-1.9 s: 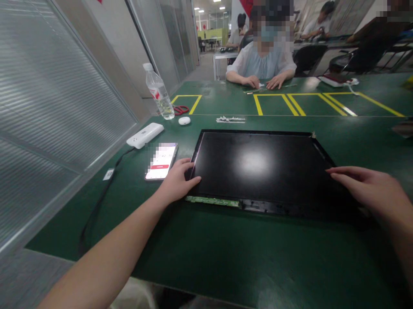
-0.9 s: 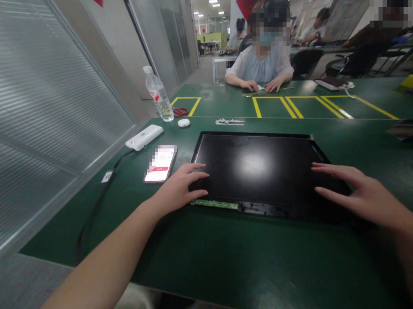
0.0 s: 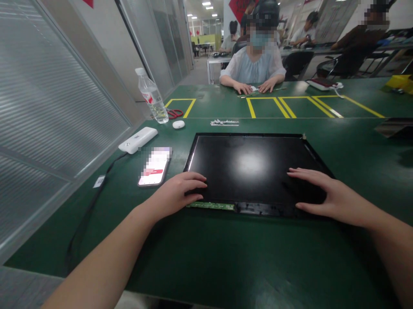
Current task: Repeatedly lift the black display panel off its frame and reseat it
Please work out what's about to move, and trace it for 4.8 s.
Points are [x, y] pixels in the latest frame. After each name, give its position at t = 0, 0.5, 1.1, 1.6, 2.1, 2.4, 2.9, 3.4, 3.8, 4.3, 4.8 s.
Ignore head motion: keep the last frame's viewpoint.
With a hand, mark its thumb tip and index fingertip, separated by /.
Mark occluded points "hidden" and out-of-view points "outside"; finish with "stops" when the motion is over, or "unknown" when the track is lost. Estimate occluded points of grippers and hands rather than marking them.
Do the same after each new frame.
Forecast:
left hand: [201, 195]/[208, 190] [201, 195]/[208, 192] [181, 169]/[187, 168] [186, 175]/[188, 171] [185, 174]/[190, 171] [186, 173]/[192, 169] [186, 168]/[185, 158] [187, 167]/[188, 157] [193, 169]/[186, 156] [193, 173]/[193, 160] [191, 171]/[191, 159]
right hand: [297, 203]/[287, 175] [296, 201]/[287, 175] [326, 172]/[329, 169] [330, 174]/[331, 171] [327, 176]/[327, 173] stops

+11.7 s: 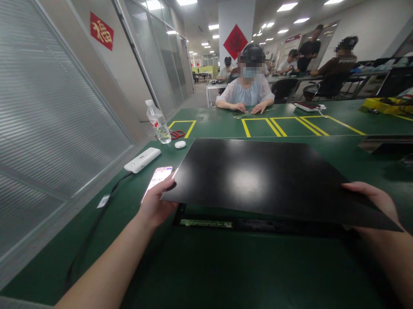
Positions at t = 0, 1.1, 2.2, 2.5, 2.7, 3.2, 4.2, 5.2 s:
black display panel: [263, 176] [245, 178] [246, 178] [248, 179] [248, 179] [249, 181] stops
left hand: [177, 181]/[181, 171] [181, 183]/[187, 168] [186, 184]/[191, 170] [190, 185]/[194, 173] [190, 186]/[194, 172] [191, 187]/[194, 174] [193, 191]/[197, 178] [195, 192]/[197, 179]

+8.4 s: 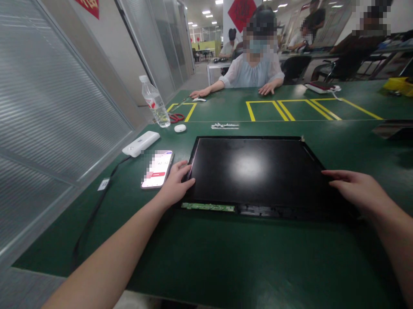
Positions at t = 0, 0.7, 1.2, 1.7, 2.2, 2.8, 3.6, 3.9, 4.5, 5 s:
left hand: [194, 179]/[195, 168] [194, 180]/[196, 168] [199, 186]/[200, 169] [200, 199]/[208, 187] [199, 197]/[209, 191] [198, 197]/[208, 193] [200, 198]/[208, 187] [201, 198]/[207, 187] [202, 194]/[206, 184] [184, 174]/[188, 167]

